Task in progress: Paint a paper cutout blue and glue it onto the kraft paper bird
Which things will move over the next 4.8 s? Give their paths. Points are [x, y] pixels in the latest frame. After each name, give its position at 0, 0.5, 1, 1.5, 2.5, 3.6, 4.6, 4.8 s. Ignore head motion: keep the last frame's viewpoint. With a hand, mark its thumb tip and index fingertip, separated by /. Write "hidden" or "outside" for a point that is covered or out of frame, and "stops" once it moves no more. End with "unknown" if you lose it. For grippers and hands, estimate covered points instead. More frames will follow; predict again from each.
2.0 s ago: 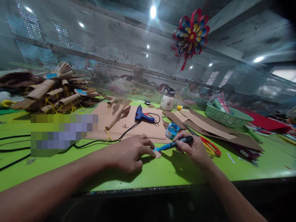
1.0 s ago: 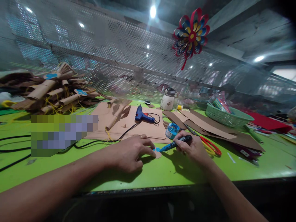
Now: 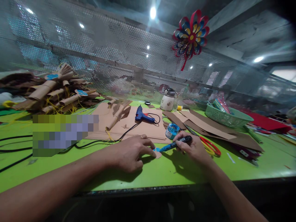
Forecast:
blue and black marker pen: [176, 144] [174, 144] [176, 142] [176, 144] [175, 139] [169, 143] stops
right hand: [175, 143]/[175, 143] [175, 142]/[173, 143] [177, 139]/[176, 140] [176, 141]/[174, 143] [176, 136]/[174, 139] [168, 144]/[168, 144] stops

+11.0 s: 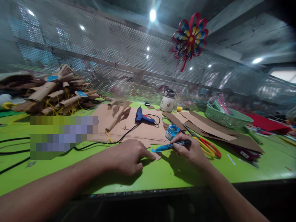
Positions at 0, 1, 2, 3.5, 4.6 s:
blue and black marker pen: [173, 146] [175, 140] [180, 124] [168, 142] [168, 142]
right hand: [174, 145]/[172, 145] [176, 139]/[175, 140] [177, 122]/[180, 126] [169, 140]/[169, 140] [169, 140]/[168, 141]

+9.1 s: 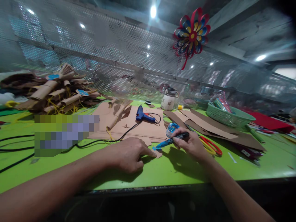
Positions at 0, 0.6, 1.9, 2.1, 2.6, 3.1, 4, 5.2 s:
blue and black marker pen: [172, 141] [171, 142] [170, 142] [169, 143] [169, 142] [169, 143] [180, 124] [169, 139]
right hand: [173, 139]/[172, 139] [173, 140]/[172, 141] [170, 141]/[169, 140] [170, 142]/[170, 142] [170, 143]/[169, 141] [171, 142]/[170, 141] [178, 122]/[180, 124] [170, 136]/[171, 137]

